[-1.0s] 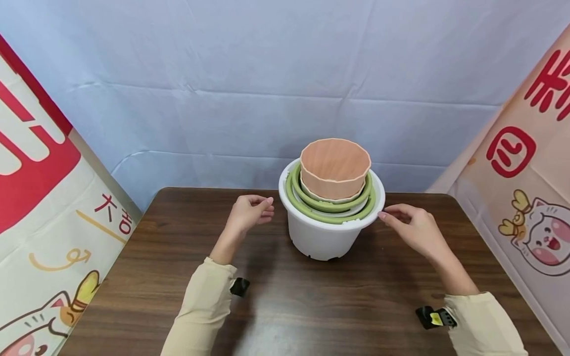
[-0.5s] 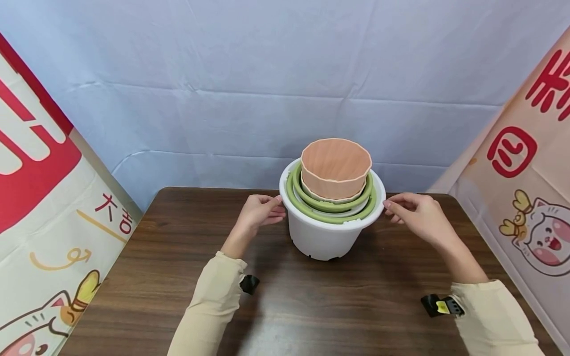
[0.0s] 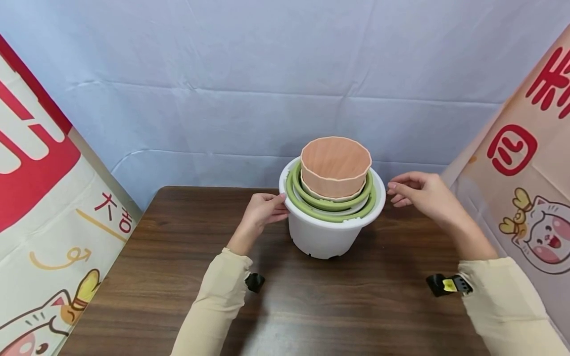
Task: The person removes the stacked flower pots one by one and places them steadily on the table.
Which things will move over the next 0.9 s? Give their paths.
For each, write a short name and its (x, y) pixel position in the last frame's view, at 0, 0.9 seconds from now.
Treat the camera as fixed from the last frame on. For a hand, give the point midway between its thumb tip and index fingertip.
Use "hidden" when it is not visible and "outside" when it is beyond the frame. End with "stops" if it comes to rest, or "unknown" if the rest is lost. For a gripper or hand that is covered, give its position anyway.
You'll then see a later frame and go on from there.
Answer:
right hand: (396, 184) (382, 159)

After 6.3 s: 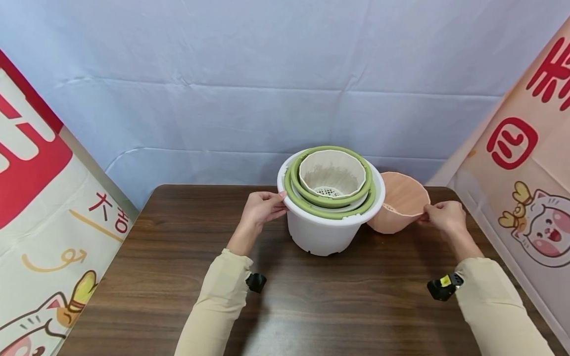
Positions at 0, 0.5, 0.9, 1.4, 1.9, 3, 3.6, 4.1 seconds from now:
peach plastic flower pot: (399, 202) (394, 201) (392, 198) (390, 192) stops
right hand: (430, 211) (420, 209) (417, 205) (410, 200) (409, 199) (405, 179) (397, 167) (382, 164)

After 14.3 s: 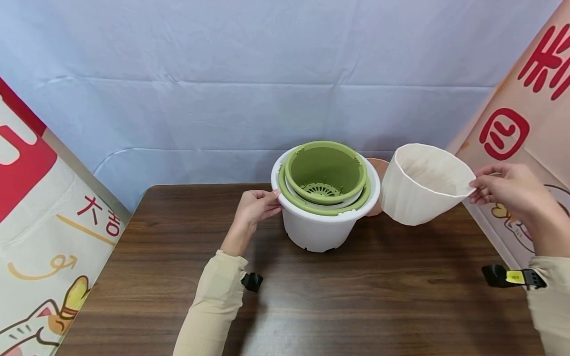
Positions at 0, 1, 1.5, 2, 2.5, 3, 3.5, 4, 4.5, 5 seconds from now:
cream ribbed flower pot: (424, 185) (413, 210) (405, 222) (404, 226) (403, 229) stops
right hand: (476, 177) (462, 205) (450, 219) (447, 226) (445, 229) (443, 231) (444, 230) (447, 225) (443, 219) (431, 211)

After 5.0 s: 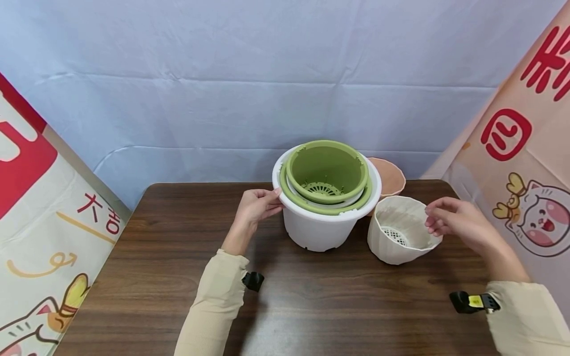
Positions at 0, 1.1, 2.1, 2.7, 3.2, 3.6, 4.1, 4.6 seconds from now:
right hand: (432, 212) (399, 193) (384, 181) (379, 176) (375, 176) (370, 177) stops

